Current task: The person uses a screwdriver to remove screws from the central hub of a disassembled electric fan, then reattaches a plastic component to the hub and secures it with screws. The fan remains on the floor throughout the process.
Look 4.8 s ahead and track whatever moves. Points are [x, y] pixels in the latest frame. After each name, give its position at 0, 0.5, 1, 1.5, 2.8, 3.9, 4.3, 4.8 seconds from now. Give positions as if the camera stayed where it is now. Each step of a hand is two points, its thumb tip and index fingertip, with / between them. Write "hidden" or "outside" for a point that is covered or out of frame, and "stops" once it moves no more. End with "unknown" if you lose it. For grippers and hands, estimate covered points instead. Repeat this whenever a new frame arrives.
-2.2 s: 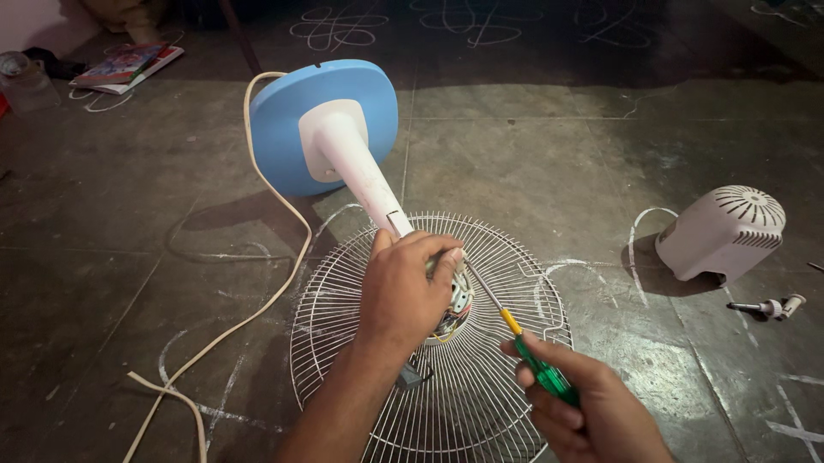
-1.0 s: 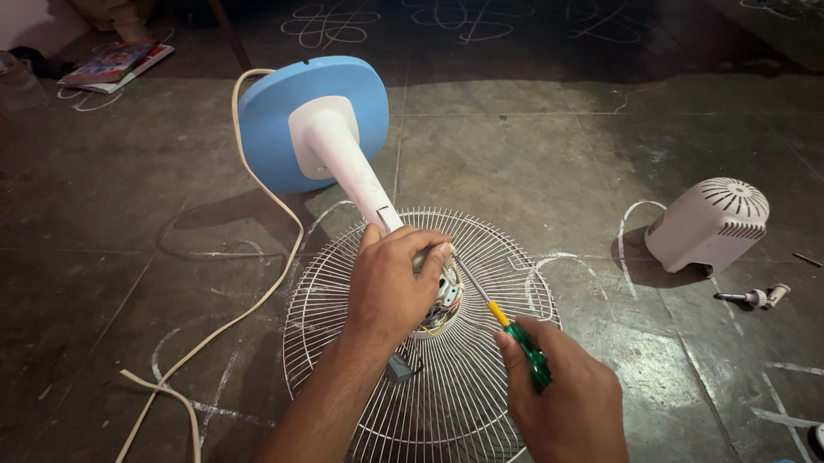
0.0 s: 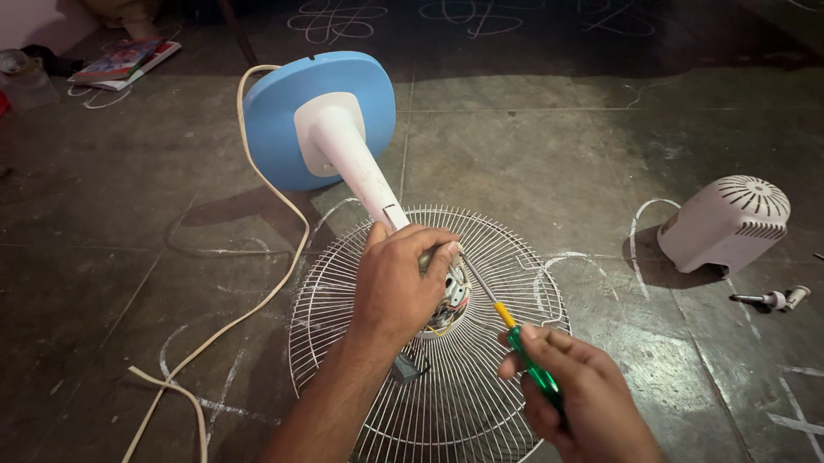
left hand: [455, 248]/[453, 242] [462, 254]/[449, 242] [455, 249]/[449, 238] [439, 253]/[437, 240] [434, 257]/[435, 238] [437, 256]/[437, 236] stops
right hand: [524, 337]/[507, 340] [501, 351]/[517, 335] [504, 359]/[517, 330] [509, 346]/[513, 337] [511, 352]/[526, 338] [512, 343]/[528, 338] [518, 350]/[530, 335] [516, 335]/[512, 350]

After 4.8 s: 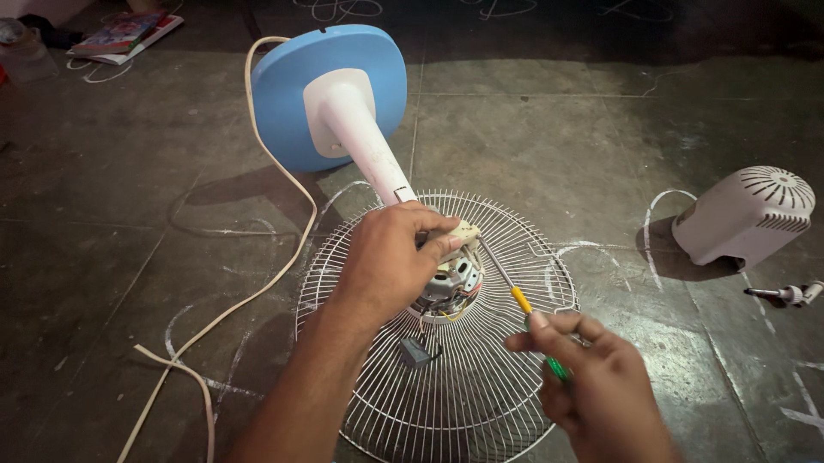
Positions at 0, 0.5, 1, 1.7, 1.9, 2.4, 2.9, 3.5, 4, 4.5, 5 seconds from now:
green-handled screwdriver: [528, 310] [528, 310] [521, 303] [513, 300] [510, 300] [500, 296] [509, 302] [506, 299] [508, 300] [503, 299] [515, 301]
left hand: [458, 240]/[455, 224] [468, 240]/[449, 227] [473, 237]/[455, 223] [470, 238]/[462, 216] [472, 237]/[463, 218] [470, 236]/[462, 217] [469, 237]/[459, 217] [474, 233]/[464, 218] [474, 234]/[460, 217] [473, 229]/[457, 214] [458, 226]/[456, 215]
right hand: [530, 321]/[525, 337] [520, 327]/[535, 312] [543, 315]/[520, 326] [525, 324]/[537, 312] [545, 311]/[520, 336] [516, 322]/[535, 300] [517, 329]/[522, 315] [532, 309]/[514, 332] [515, 325]/[538, 310] [528, 328]/[520, 331] [513, 327]/[529, 307]

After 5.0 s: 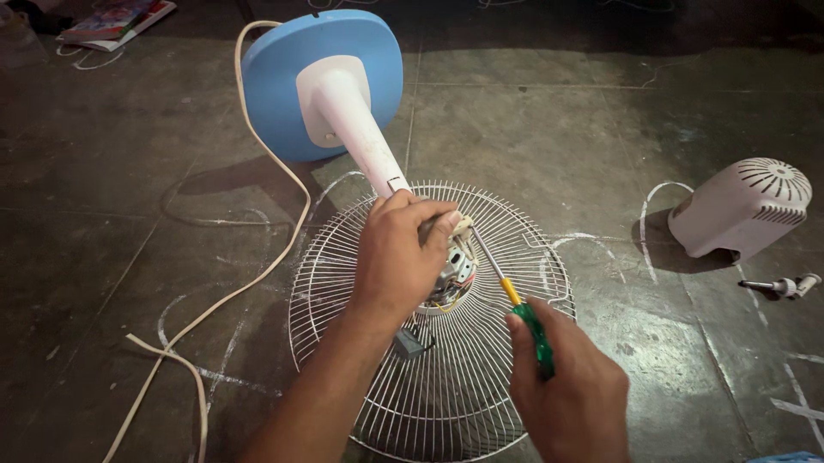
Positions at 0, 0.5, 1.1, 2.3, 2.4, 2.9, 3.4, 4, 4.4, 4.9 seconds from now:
green-handled screwdriver: [516, 302] [514, 299] [603, 314] [676, 344] [673, 340] [662, 313] stops
left hand: [454, 218]/[452, 206] [452, 221]/[453, 203] [448, 245]/[447, 211] [535, 294]/[532, 205] [552, 310]/[551, 218] [492, 205]/[427, 150] outside/[773, 187] outside outside/[823, 237] outside
right hand: [510, 321]/[527, 300] [531, 304]/[508, 314] [603, 327]/[603, 318] [670, 349]/[689, 332] [666, 340]/[692, 329] [807, 275]/[803, 285] outside outside outside/[821, 243] outside

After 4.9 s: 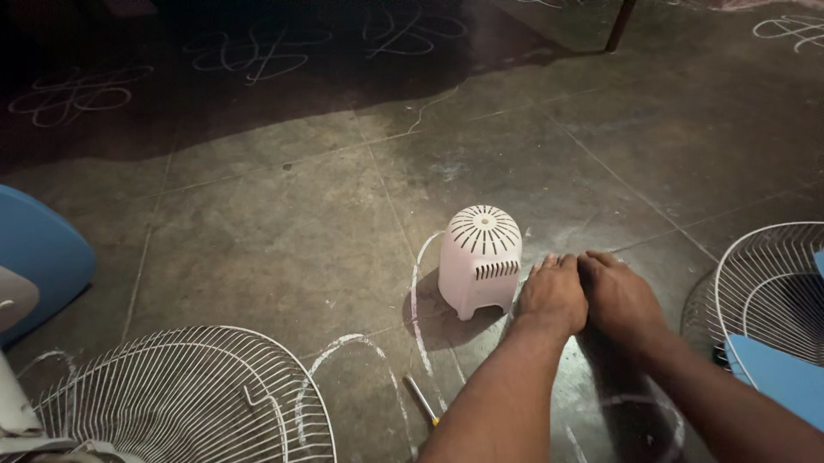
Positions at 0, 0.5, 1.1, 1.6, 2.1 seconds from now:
small metal pin: hidden hidden [479, 342] [336, 394] [125, 458]
left hand: [574, 285]/[571, 254] [554, 303]/[552, 276] [418, 410]/[425, 371] outside outside
right hand: [582, 280]/[576, 253] [597, 307]/[593, 286] [499, 393]/[486, 369] outside/[225, 461] outside

